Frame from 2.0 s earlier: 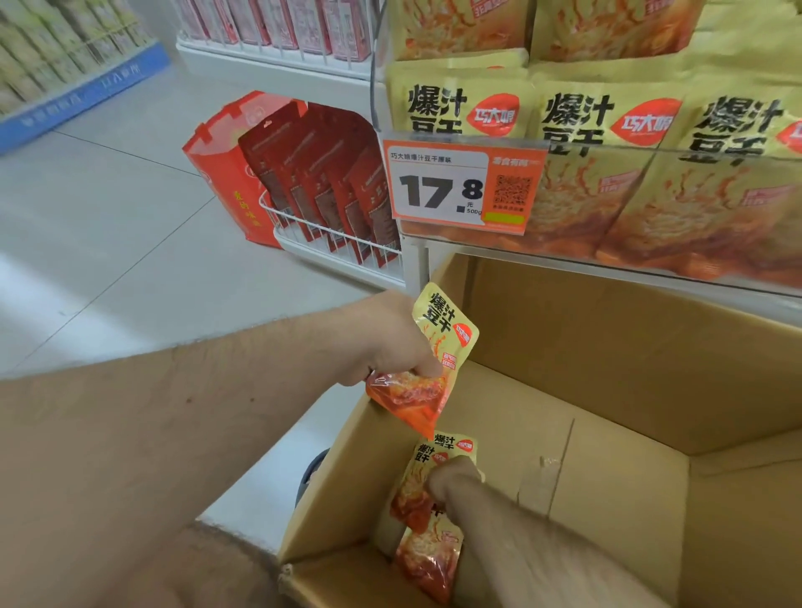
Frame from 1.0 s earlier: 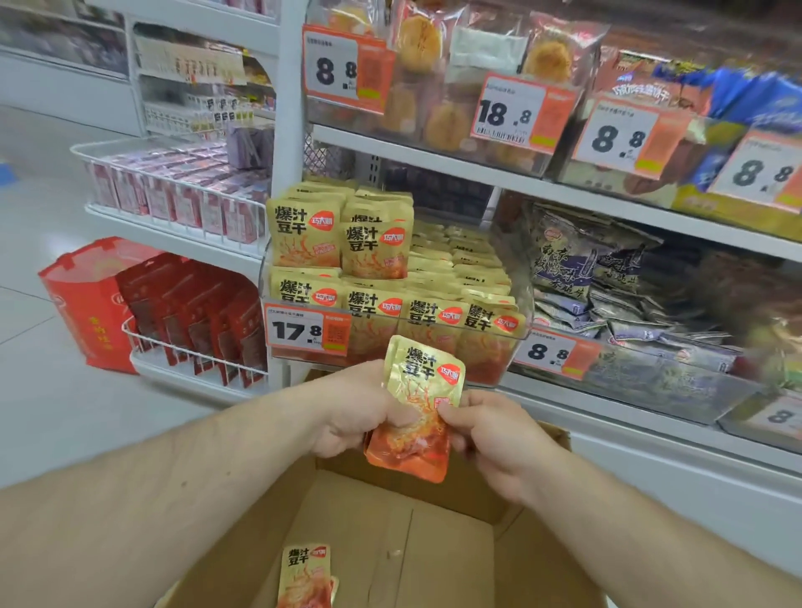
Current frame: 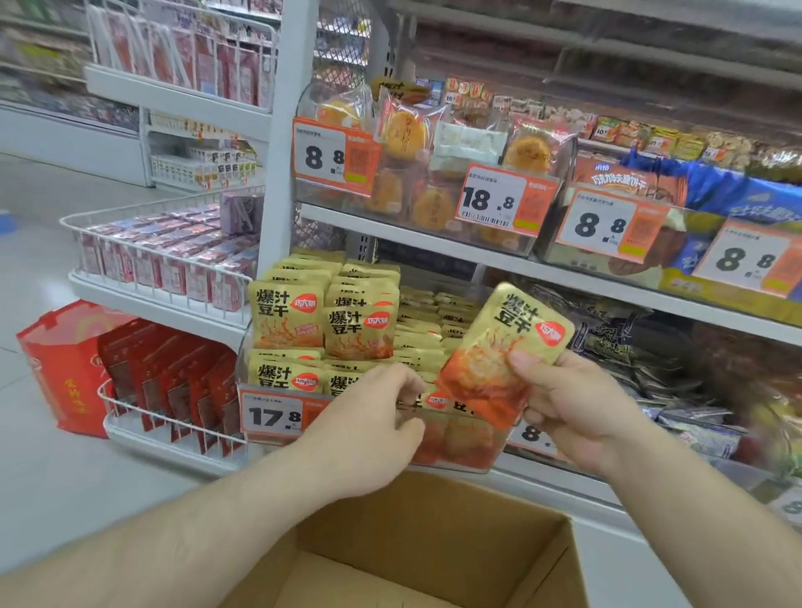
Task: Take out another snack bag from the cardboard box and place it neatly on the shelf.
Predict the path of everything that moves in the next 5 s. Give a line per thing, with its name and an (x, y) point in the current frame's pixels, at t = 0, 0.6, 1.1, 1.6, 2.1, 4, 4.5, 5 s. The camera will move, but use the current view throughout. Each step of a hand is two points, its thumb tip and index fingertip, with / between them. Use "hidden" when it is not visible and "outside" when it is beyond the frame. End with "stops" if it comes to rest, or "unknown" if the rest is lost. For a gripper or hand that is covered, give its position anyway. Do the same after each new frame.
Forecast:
yellow and orange tofu snack bag: (504, 355) (506, 296) (459, 294) (424, 302) (426, 300) hidden hidden hidden
yellow and orange tofu snack bag: hidden hidden hidden hidden hidden outside (270, 581) (258, 580)
left hand: (426, 410)/(433, 384) (476, 349)/(436, 319) (478, 365)/(437, 333) (474, 363)/(439, 338) (474, 364)/(438, 335) (297, 597)/(283, 592) (289, 573)/(289, 530) (279, 576)/(279, 532)
right hand: (503, 360)/(499, 359) (503, 304)/(503, 294) (458, 298)/(456, 286) (419, 314)/(420, 312) (421, 313)/(425, 312) outside outside outside

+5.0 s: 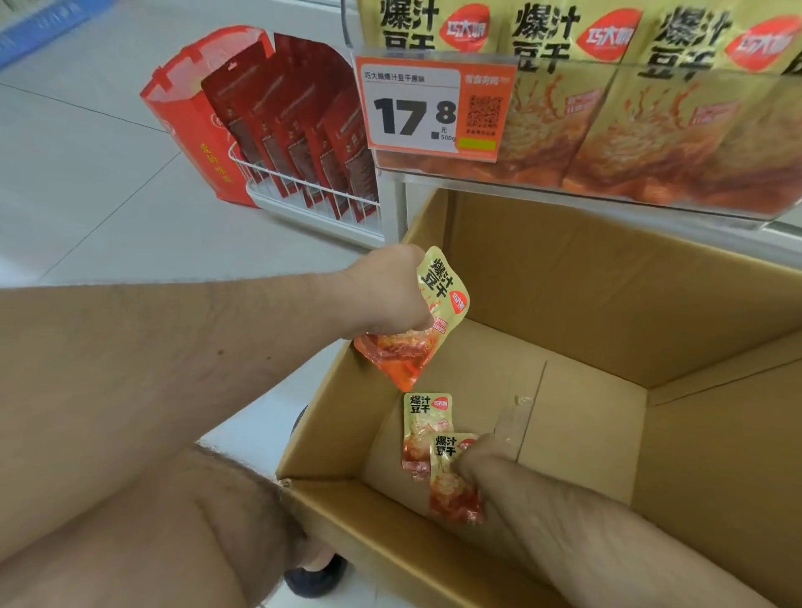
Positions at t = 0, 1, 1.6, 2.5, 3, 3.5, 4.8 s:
yellow and orange tofu snack bag: (415, 320) (582, 316) (741, 198) outside outside hidden hidden
yellow and orange tofu snack bag: (455, 476) (736, 258) outside outside outside outside outside
left hand: (432, 323)/(426, 283) (683, 261)/(709, 173) outside outside outside outside (675, 239)/(651, 214)
right hand: (456, 439)/(466, 441) (707, 226)/(784, 241) outside outside outside outside outside

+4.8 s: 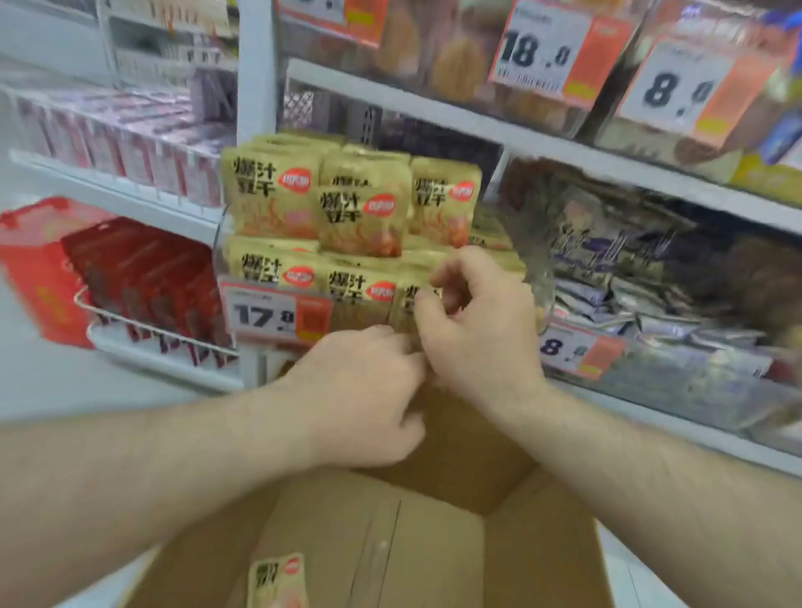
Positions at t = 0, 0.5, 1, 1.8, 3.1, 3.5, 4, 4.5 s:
yellow and orange tofu snack bag: (278, 584) (298, 601) outside (279, 492) (385, 449) (390, 453) hidden hidden
yellow and orange tofu snack bag: hidden hidden (275, 602) (275, 602) (435, 440) (458, 407) (611, 259) (558, 160)
left hand: (420, 415)/(410, 396) (291, 476)/(292, 479) (308, 499)/(311, 492) (294, 490)/(296, 448) (419, 431)/(439, 389) (423, 407)/(457, 355) (489, 339)/(485, 277) (470, 328)/(463, 237)

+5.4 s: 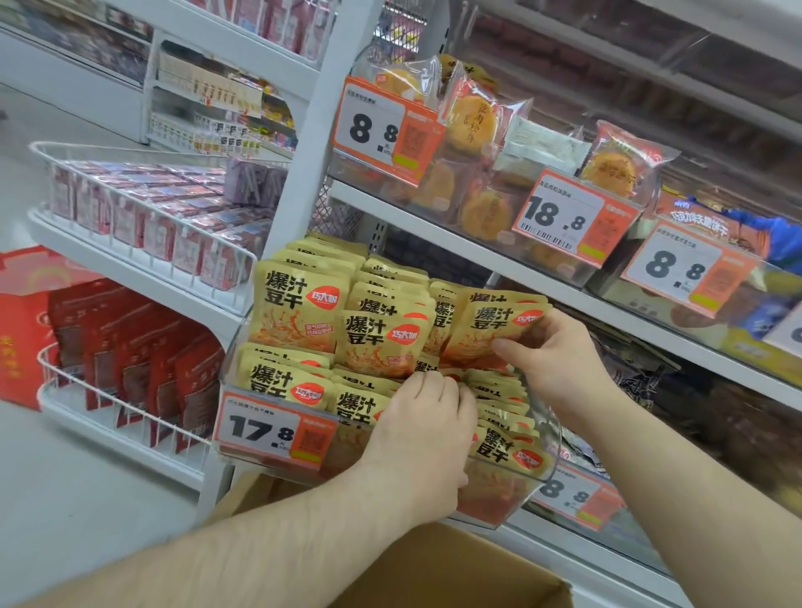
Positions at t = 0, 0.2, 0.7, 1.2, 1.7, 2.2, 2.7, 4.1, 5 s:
yellow and orange tofu snack bag: (495, 297) (482, 306) (471, 303) (462, 300) (459, 306) hidden hidden hidden hidden
yellow and orange tofu snack bag: (493, 332) (485, 341) (464, 338) (458, 338) (461, 340) (442, 330) (441, 327) (455, 345) (452, 339)
left hand: (471, 459)/(465, 370) (471, 460)/(465, 369) (471, 458)/(464, 370) (472, 460)/(467, 373) (450, 442)/(465, 405) (400, 345)/(412, 270) (405, 349)/(410, 276) (372, 256)/(359, 258) (498, 350)/(483, 276)
right hand: (491, 343)/(492, 319) (487, 353)/(485, 327) (463, 351)/(471, 348) (451, 352)/(465, 354) (460, 361)/(485, 342) (438, 353)/(452, 272) (429, 355)/(439, 281) (388, 224)/(392, 249) (482, 373)/(491, 355)

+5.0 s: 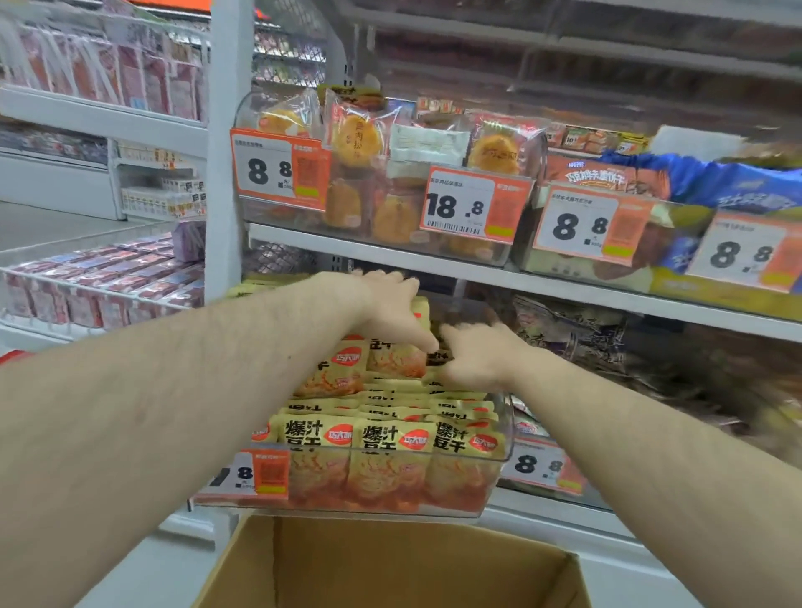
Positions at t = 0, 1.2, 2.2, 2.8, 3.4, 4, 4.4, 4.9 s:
yellow and orange tofu snack bag: (399, 343) (403, 321) stops
clear plastic bin of yellow snack bags: (355, 451) (355, 451) (355, 451) (355, 451) (355, 451) (358, 433) (354, 385) (370, 396)
left hand: (437, 345)/(417, 276) (406, 452)/(430, 379) (305, 499)/(303, 420) (256, 482)/(268, 406) (246, 459)/(210, 387) (271, 389)/(270, 431) (283, 326)/(283, 373) (295, 378)/(278, 311)
right hand: (433, 369)/(446, 348) (432, 477)/(450, 378) (360, 472)/(399, 371) (331, 473)/(390, 359) (395, 469)/(439, 398) (422, 494)/(449, 455) (386, 405)/(417, 386) (411, 455)/(433, 422)

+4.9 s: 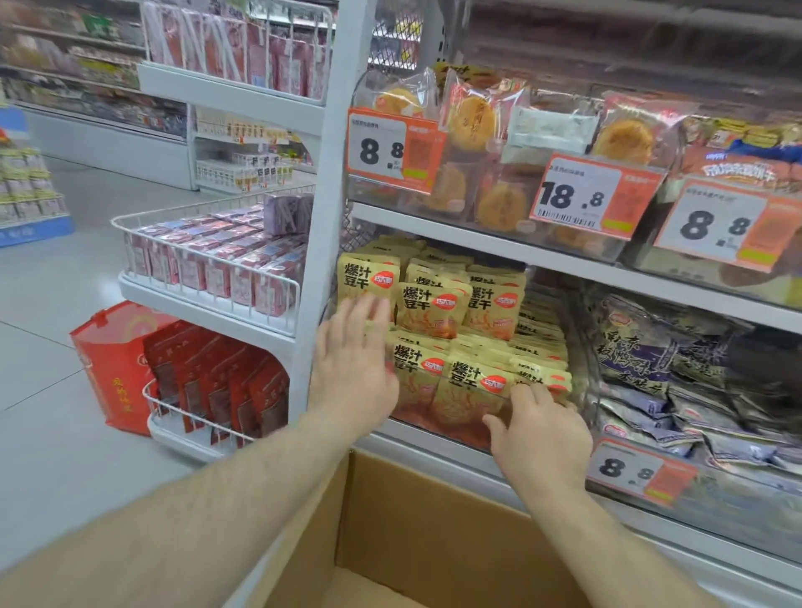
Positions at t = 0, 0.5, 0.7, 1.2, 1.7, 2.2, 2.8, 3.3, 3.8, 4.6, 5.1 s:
left hand: (385, 355)/(375, 290) (343, 376)/(360, 330) (350, 376)/(357, 336) (426, 292)/(451, 253) (447, 309)/(434, 258) (451, 302)/(451, 261) (510, 335)/(526, 271) (668, 386)/(690, 351) (651, 392)/(675, 337) (697, 415)/(657, 374) (748, 444)/(705, 410)
right hand: (489, 442)/(516, 414) (474, 341)/(473, 305) (426, 344)/(430, 287) (449, 306)/(463, 267) (487, 319)/(504, 254) (484, 313)/(488, 290) (530, 341)/(544, 285) (724, 384)/(722, 357) (655, 376)/(645, 343) (681, 422)/(672, 391) (717, 403)/(727, 389)

